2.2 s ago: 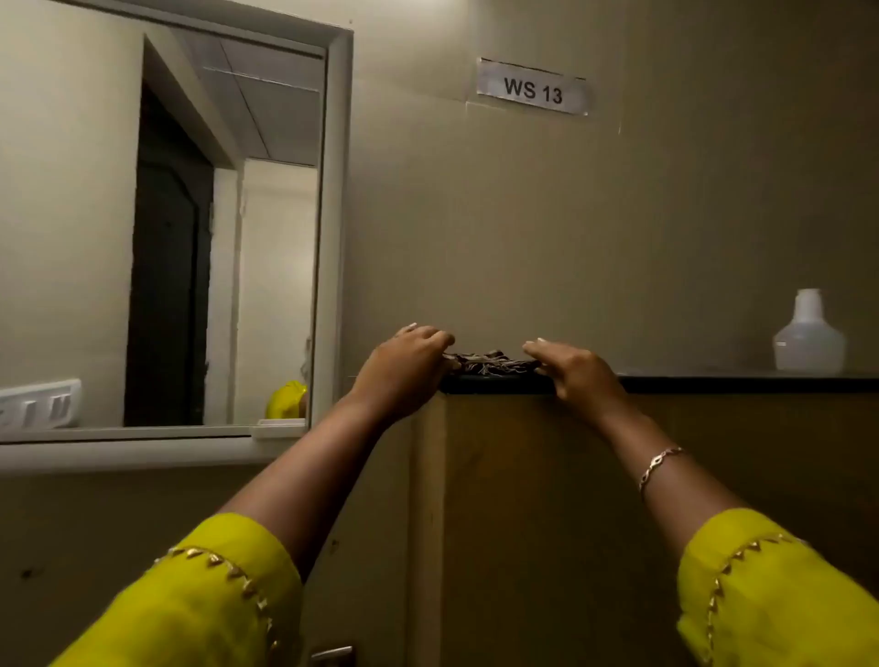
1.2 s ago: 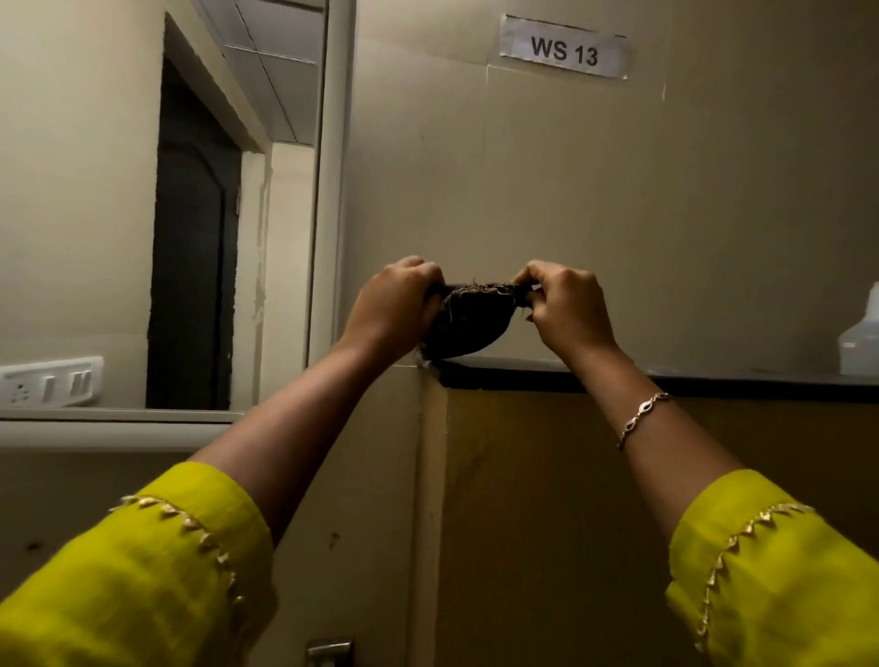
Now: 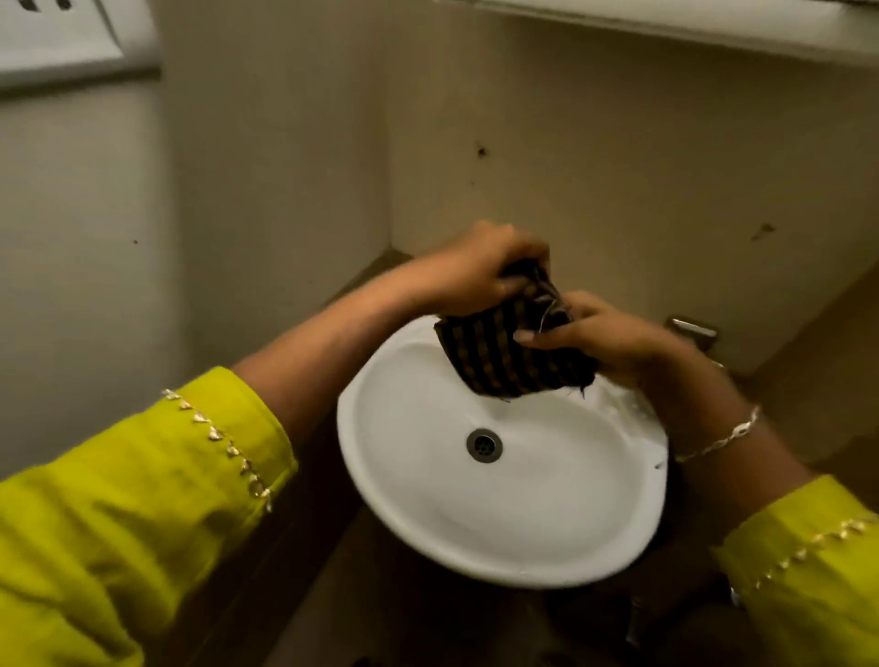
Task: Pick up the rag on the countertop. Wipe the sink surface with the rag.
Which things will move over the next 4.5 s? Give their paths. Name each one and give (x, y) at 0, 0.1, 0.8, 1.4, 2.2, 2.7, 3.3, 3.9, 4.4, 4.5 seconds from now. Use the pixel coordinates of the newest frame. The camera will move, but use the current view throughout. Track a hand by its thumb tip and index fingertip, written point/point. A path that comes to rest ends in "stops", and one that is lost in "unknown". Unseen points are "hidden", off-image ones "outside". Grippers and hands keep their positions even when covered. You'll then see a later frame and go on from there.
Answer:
dark checkered rag: (505, 344) (484, 378) (479, 297) (464, 320) (369, 344) (431, 305) (483, 335) (369, 353) (372, 355) (366, 360)
left hand: (528, 269)/(541, 266) (501, 301)/(500, 292) (385, 389)/(344, 359) (384, 387)/(345, 358) (387, 379)/(338, 358) (392, 381)/(343, 355) (398, 383)/(348, 356) (387, 375)/(339, 352) (358, 366)/(335, 355) (346, 365)/(330, 359)
right hand: (519, 344)/(504, 335) (488, 356)/(474, 347) (485, 315)/(486, 295) (434, 335)/(455, 308) (345, 376)/(337, 362) (413, 317)/(411, 297) (460, 354)/(471, 325) (361, 394)/(346, 373) (340, 354)/(357, 327) (337, 356)/(362, 326)

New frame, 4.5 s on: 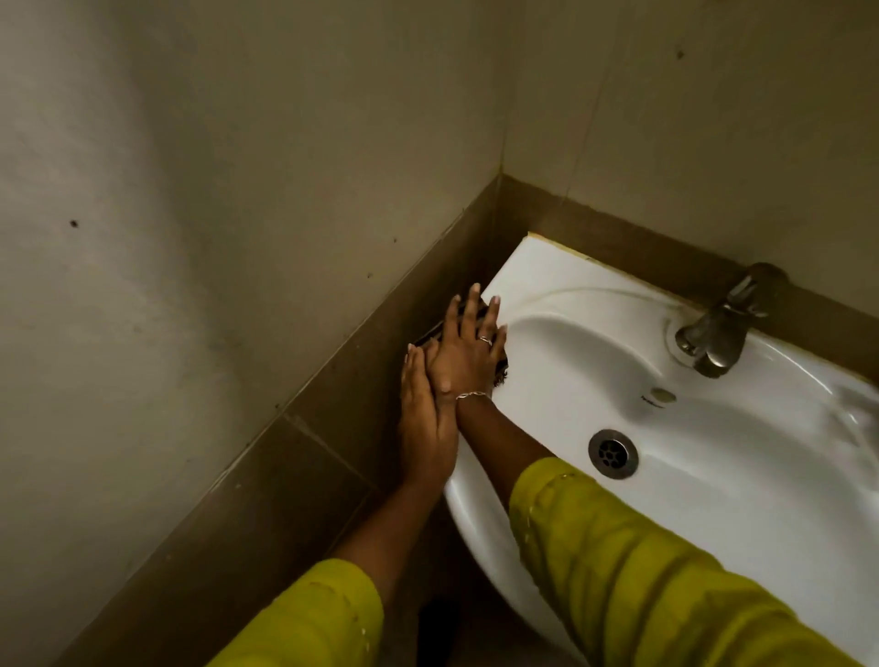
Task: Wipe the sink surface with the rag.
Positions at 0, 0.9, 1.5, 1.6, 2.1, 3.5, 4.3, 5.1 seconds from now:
dark checkered rag: (464, 340) (528, 550) (657, 661) outside outside (857, 437) (762, 381) (589, 322)
left hand: (446, 369)/(419, 344) (512, 515)/(488, 443) (691, 639)/(648, 538) (731, 654)/(684, 545) (834, 640)/(789, 530) (767, 472)/(748, 388) (658, 427)/(641, 359) (536, 391)/(486, 332)
right hand: (426, 334)/(459, 292) (456, 524)/(464, 461) outside/(619, 658) outside outside/(802, 641) (798, 397)/(867, 399) (677, 378)/(729, 338) (542, 344)/(544, 292)

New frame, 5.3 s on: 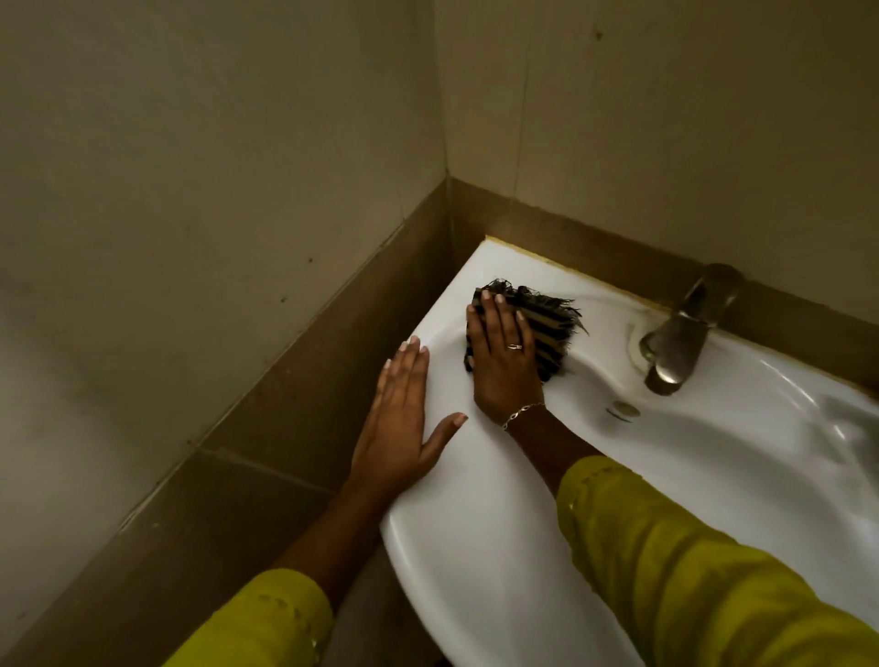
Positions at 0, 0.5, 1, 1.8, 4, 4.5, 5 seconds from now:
dark checkered rag: (529, 330) (456, 356) (438, 439) (576, 660) hidden (474, 548) (445, 380)
left hand: (467, 407)/(426, 341) (445, 397)/(413, 339) (417, 386)/(403, 338) (484, 479)/(454, 414) (486, 475)/(455, 416) (468, 449)/(448, 398) (468, 452)/(448, 391)
right hand: (477, 364)/(478, 310) (418, 360)/(437, 315) (375, 446)/(398, 389) outside/(524, 608) unknown

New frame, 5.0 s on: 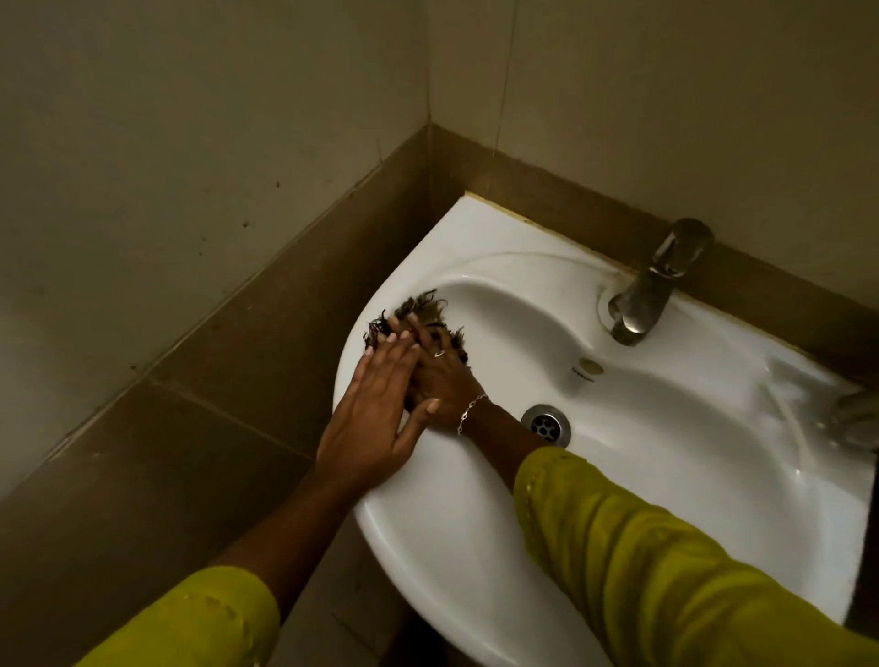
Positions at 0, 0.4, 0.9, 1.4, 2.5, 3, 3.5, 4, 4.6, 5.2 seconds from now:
dark checkered rag: (416, 334) (473, 306) (503, 332) (443, 358) (559, 544) (643, 418) (610, 402) (599, 527) (451, 374) (494, 387)
left hand: (434, 395)/(418, 339) (443, 396)/(420, 342) (447, 396)/(424, 344) (447, 393)/(423, 345) (441, 407)/(415, 353) (458, 421)/(416, 356) (459, 420)/(415, 354) (452, 415)/(414, 355) (449, 412)/(416, 350) (458, 416)/(416, 352)
right hand: (394, 384)/(382, 336) (448, 327)/(452, 287) (446, 349)/(471, 310) (428, 365)/(419, 323) (542, 580)/(523, 516) (636, 444)/(602, 405) (631, 424)/(584, 397) (570, 557)/(550, 503) (432, 414)/(414, 370) (467, 418)/(481, 372)

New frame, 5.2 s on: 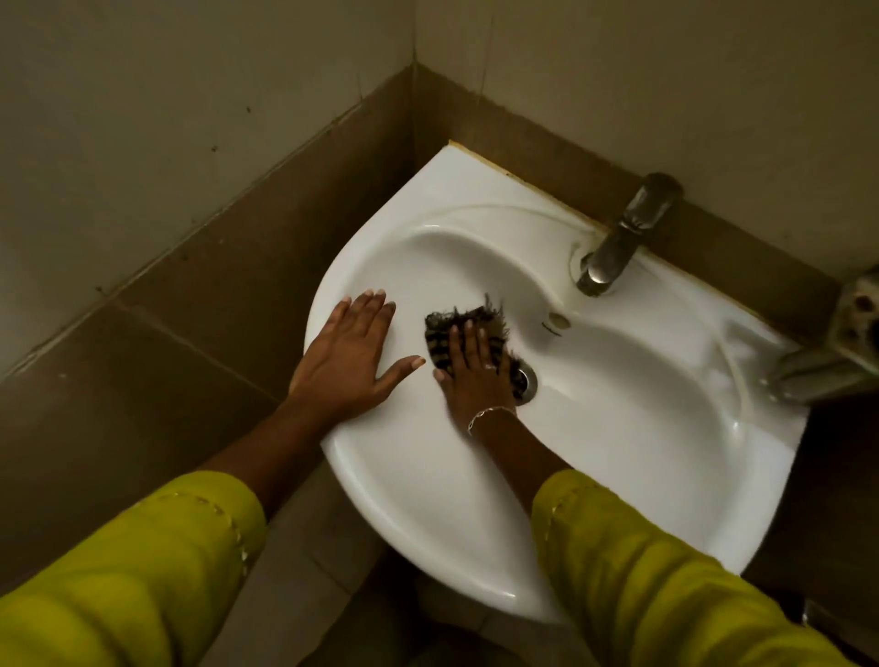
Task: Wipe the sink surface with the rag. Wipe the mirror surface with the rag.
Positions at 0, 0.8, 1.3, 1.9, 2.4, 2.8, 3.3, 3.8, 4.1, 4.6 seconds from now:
dark checkered rag: (467, 340) (527, 434) (502, 279) (502, 310) (585, 378) (498, 411) (453, 384) (569, 240) hidden hidden
left hand: (423, 355)/(389, 298) (423, 356)/(385, 301) (418, 352)/(384, 299) (413, 353)/(384, 301) (414, 360)/(385, 305) (420, 362)/(387, 302) (420, 362)/(393, 294) (591, 173)/(532, 9) unknown
right hand: (438, 369)/(455, 325) (531, 419)/(519, 414) (509, 300)/(495, 261) (504, 346)/(484, 309) (564, 416)/(545, 379) (473, 439)/(465, 404) (466, 376)/(446, 356) (606, 241)/(556, 203) unknown

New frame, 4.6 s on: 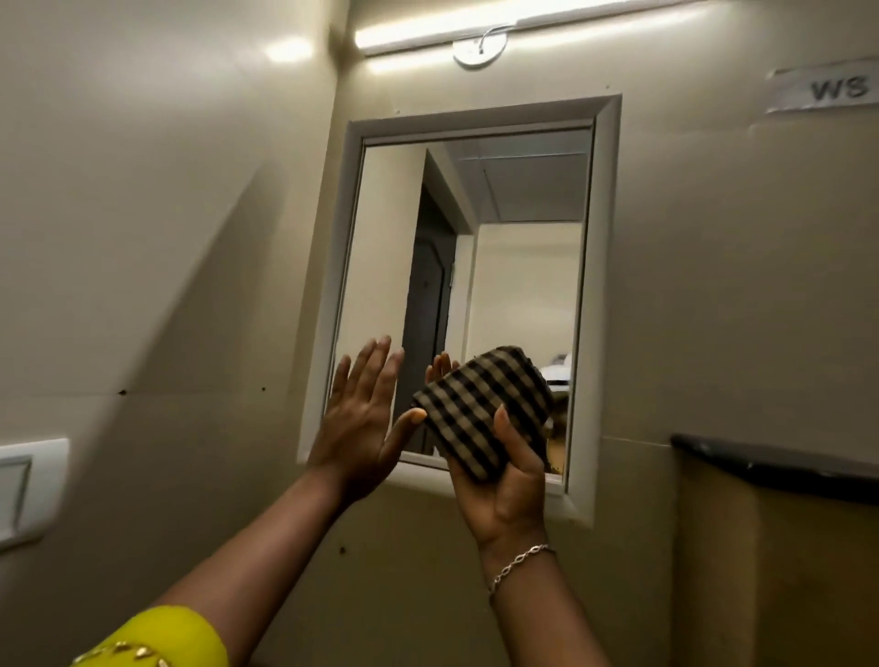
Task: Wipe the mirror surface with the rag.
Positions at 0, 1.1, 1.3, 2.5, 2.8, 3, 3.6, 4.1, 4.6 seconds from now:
dark checkered rag: (483, 410) (525, 176) (526, 182) (547, 169) (543, 162) (498, 168) (385, 171) (416, 182) (527, 175)
left hand: (425, 407)/(401, 343) (354, 271)/(349, 238) (359, 271)/(351, 239) (375, 273)/(359, 236) (374, 272)/(359, 237) (378, 275)/(357, 234) (361, 263)/(351, 231) (363, 272)/(351, 231) (368, 274)/(351, 234)
right hand: (490, 415)/(480, 375) (534, 183)/(519, 139) (504, 215)/(517, 164) (528, 169)/(542, 123) (522, 164)/(540, 121) (475, 170)/(492, 128) (358, 172)/(370, 133) (390, 184)/(398, 145) (503, 177)/(518, 134)

